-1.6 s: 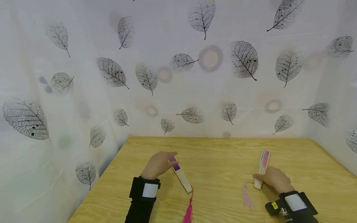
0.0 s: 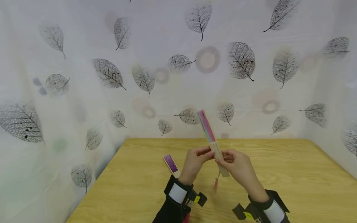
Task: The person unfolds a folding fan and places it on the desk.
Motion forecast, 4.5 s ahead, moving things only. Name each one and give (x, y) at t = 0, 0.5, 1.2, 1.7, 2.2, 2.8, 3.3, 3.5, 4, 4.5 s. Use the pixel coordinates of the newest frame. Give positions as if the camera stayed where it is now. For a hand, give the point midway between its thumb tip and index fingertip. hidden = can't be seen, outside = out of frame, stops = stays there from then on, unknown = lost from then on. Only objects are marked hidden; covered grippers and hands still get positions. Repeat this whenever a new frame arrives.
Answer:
right hand: (217, 156) (218, 156) (219, 156) (220, 155) (221, 155) (221, 154) (222, 154) stops

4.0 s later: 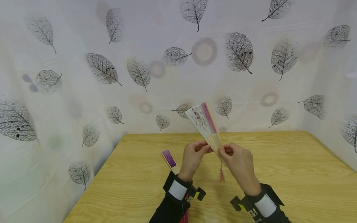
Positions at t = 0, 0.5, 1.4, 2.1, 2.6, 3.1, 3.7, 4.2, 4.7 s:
pink and white folding fan: (210, 134) (212, 132) (215, 131) (215, 130) (216, 130) (217, 129) stops
right hand: (221, 149) (222, 148) (223, 149) (225, 148) (226, 148) stops

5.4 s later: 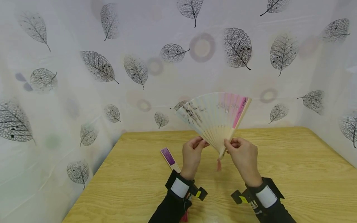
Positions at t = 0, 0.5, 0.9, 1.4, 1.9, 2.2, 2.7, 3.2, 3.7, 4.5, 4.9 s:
left hand: (206, 138) (207, 139) (207, 139) (206, 138) (203, 138) (202, 137) (202, 137) (200, 136) (200, 136) (198, 135) (197, 134)

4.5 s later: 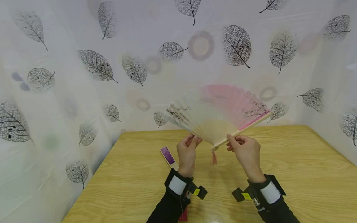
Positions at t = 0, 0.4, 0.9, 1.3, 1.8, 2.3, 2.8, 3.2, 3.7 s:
pink and white folding fan: (215, 116) (214, 116) (214, 114) (214, 114) (214, 113) (214, 112) (213, 112) stops
left hand: (197, 134) (196, 134) (194, 133) (194, 133) (194, 133) (194, 133) (193, 133) stops

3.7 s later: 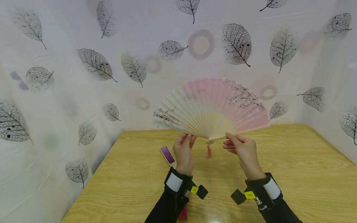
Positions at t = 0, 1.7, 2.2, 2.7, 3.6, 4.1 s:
pink and white folding fan: (211, 110) (264, 144) (262, 148) (260, 148) stops
left hand: (190, 132) (249, 152) (247, 157) (241, 154) (170, 133) (177, 135)
right hand: (228, 138) (283, 152) (279, 161) (284, 151) (177, 183) (186, 179)

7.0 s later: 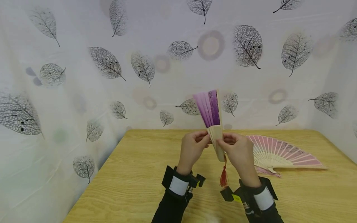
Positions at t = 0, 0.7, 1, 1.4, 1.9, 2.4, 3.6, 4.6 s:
purple folding fan: (214, 125) (214, 124) (214, 124) (215, 123) (216, 123) (216, 122) (218, 120) (219, 118)
right hand: (218, 137) (221, 136) (221, 136) (223, 135) (225, 135) (226, 135) (229, 134) (231, 134)

